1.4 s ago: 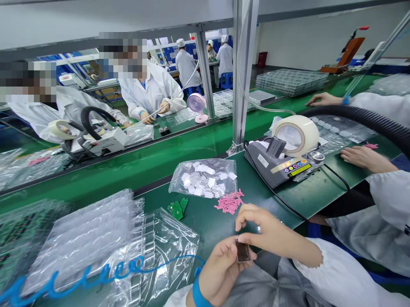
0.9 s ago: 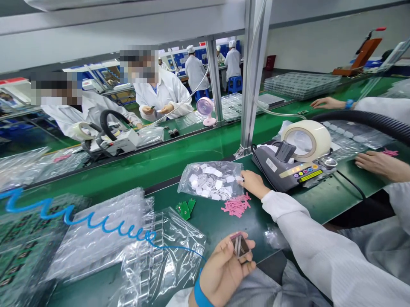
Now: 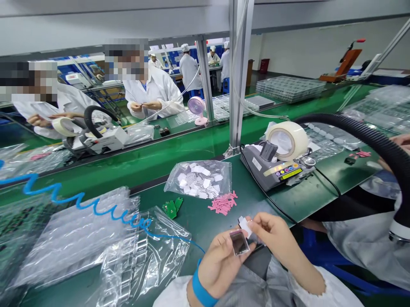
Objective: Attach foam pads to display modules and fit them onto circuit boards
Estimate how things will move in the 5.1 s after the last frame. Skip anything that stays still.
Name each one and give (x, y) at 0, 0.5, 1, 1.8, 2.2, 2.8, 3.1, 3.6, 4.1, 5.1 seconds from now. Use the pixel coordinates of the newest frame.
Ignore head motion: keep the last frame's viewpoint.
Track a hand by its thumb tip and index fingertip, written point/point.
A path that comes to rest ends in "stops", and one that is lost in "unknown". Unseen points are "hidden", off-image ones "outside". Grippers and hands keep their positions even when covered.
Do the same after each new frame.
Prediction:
small dark display module with pink edge: (240, 242) (239, 240) (238, 234) (250, 239) (258, 243) (250, 246) (245, 248) (250, 255) (252, 244) (251, 235)
white foam pad: (245, 225) (242, 226) (245, 227) (264, 235) (273, 202) (256, 236) (248, 244) (254, 256) (256, 242) (256, 233)
left hand: (232, 240)/(240, 236) (234, 234)/(245, 233) (232, 227)/(239, 228) (242, 233)/(255, 233) (248, 231)/(267, 241) (241, 227)/(265, 251) (240, 230)/(255, 246) (253, 244)/(255, 262) (252, 232)/(264, 239) (249, 225)/(258, 236)
right hand: (247, 221)/(253, 231) (247, 226)/(236, 218) (252, 223)/(249, 228) (268, 230)/(254, 227) (275, 200)/(267, 195) (263, 244)/(253, 240) (257, 253)/(250, 253) (260, 268)/(251, 262) (258, 257)/(258, 257) (255, 241)/(254, 249)

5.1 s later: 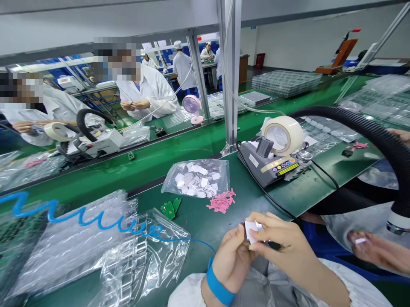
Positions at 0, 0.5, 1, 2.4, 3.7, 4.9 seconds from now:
small dark display module with pink edge: (247, 233) (246, 237) (267, 251) (255, 229) (151, 247) (222, 279)
white foam pad: (252, 231) (249, 235) (265, 257) hidden hidden hidden
green circuit board: (168, 210) (168, 210) (168, 210) (168, 210) (155, 215) outside
left hand: (245, 223)/(254, 234) (242, 224)/(251, 233) (258, 240)/(285, 244) (248, 221)/(254, 227) (147, 249)/(150, 248) (228, 302)/(212, 248)
right hand: (251, 239)/(251, 247) (248, 241)/(247, 254) (284, 260)/(257, 237) (261, 226)/(266, 238) (161, 216)/(167, 208) (229, 288)/(216, 282)

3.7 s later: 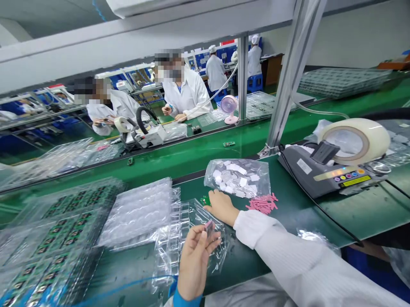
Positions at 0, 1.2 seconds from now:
small dark display module with pink edge: (209, 229) (316, 276)
green circuit board: (205, 201) (358, 292)
left hand: (208, 230)/(207, 229) (317, 301)/(298, 241)
right hand: (205, 204)/(209, 198) (329, 287)/(316, 276)

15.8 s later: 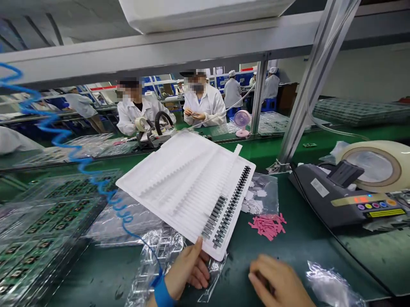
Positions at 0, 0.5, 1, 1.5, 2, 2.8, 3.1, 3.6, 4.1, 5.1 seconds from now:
white slotted tray: (189, 188) (181, 184) stops
long white notched strip: (222, 182) (222, 182) (214, 178) (204, 172) (193, 182) (198, 183) (198, 181) (194, 180) stops
small dark display module: hidden hidden hidden hidden hidden hidden hidden (221, 200) (217, 194) (225, 232)
left hand: (206, 238)/(209, 260) (205, 212)/(211, 216) (214, 215)/(218, 217) (212, 215)/(218, 222) (211, 218)/(216, 225) (211, 218)/(216, 222) (212, 217)/(216, 221) (202, 215)/(202, 211) (205, 215)/(207, 214) (226, 227)/(233, 228)

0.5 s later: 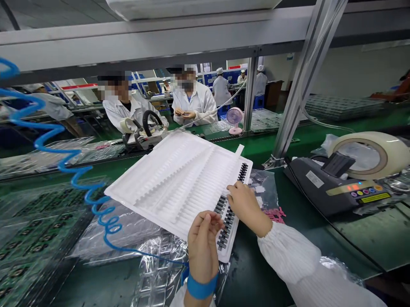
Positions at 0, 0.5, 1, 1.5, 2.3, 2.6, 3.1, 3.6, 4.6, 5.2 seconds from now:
long white notched strip: (224, 182) (215, 178) (205, 173) (194, 184) (198, 184) (197, 183) (194, 182) stops
small dark display module: hidden hidden hidden hidden hidden hidden (223, 199) (218, 194) (233, 233) (235, 228)
small dark display module: hidden hidden hidden hidden hidden hidden hidden hidden (222, 203) (238, 221)
left hand: (211, 214)/(216, 218) (218, 216)/(222, 218) (217, 216)/(223, 223) (215, 220)/(221, 226) (215, 219)/(221, 223) (216, 219)/(221, 222) (206, 218)/(205, 213) (209, 218)/(211, 215) (233, 227)/(240, 228) (228, 220)/(237, 219)
right hand: (231, 195)/(229, 193) (215, 179)/(221, 180) (211, 170)/(209, 163) (198, 179)/(198, 174) (205, 185)/(202, 179) (202, 187)/(199, 179) (225, 193)/(224, 195) (220, 191)/(222, 196) (222, 201)/(223, 203) (230, 214)/(236, 221)

